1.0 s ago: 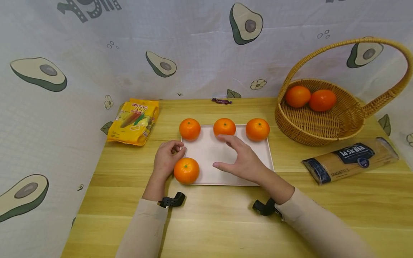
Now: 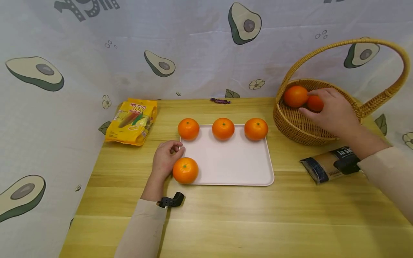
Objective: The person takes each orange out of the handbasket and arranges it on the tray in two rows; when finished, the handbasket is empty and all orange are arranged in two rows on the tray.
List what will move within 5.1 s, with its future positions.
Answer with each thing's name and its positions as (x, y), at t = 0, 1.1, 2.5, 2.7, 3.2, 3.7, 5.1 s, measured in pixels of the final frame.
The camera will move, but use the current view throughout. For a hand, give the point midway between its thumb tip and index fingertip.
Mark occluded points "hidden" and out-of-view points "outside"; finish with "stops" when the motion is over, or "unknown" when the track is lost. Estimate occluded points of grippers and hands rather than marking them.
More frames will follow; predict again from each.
orange: (316, 102) (316, 102) (319, 99) (322, 99) (324, 96) (321, 96) (260, 149)
right hand: (315, 102) (333, 93) (334, 90) (337, 90) (338, 87) (333, 91) (270, 152)

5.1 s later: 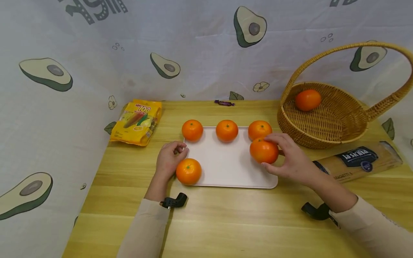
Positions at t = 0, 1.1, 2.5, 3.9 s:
orange: (264, 150) (228, 165) (225, 170) (223, 171)
right hand: (273, 154) (235, 168) (232, 173) (232, 174)

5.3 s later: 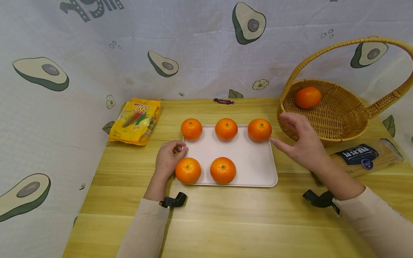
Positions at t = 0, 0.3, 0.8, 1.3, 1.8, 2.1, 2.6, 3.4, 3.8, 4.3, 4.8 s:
orange: (308, 97) (308, 97) (308, 97) (308, 97) (307, 97) (307, 96) (307, 97) (308, 95) (308, 93) (317, 96) (319, 108)
right hand: (286, 129) (305, 111) (321, 96) (324, 96) (322, 92) (320, 91) (319, 92) (319, 90) (319, 88) (328, 91) (328, 106)

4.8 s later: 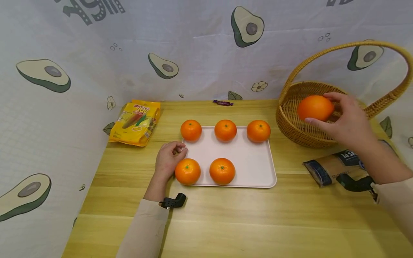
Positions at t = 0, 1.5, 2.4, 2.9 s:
orange: (316, 109) (260, 160) (263, 171) hidden
right hand: (325, 108) (264, 160) (265, 171) unknown

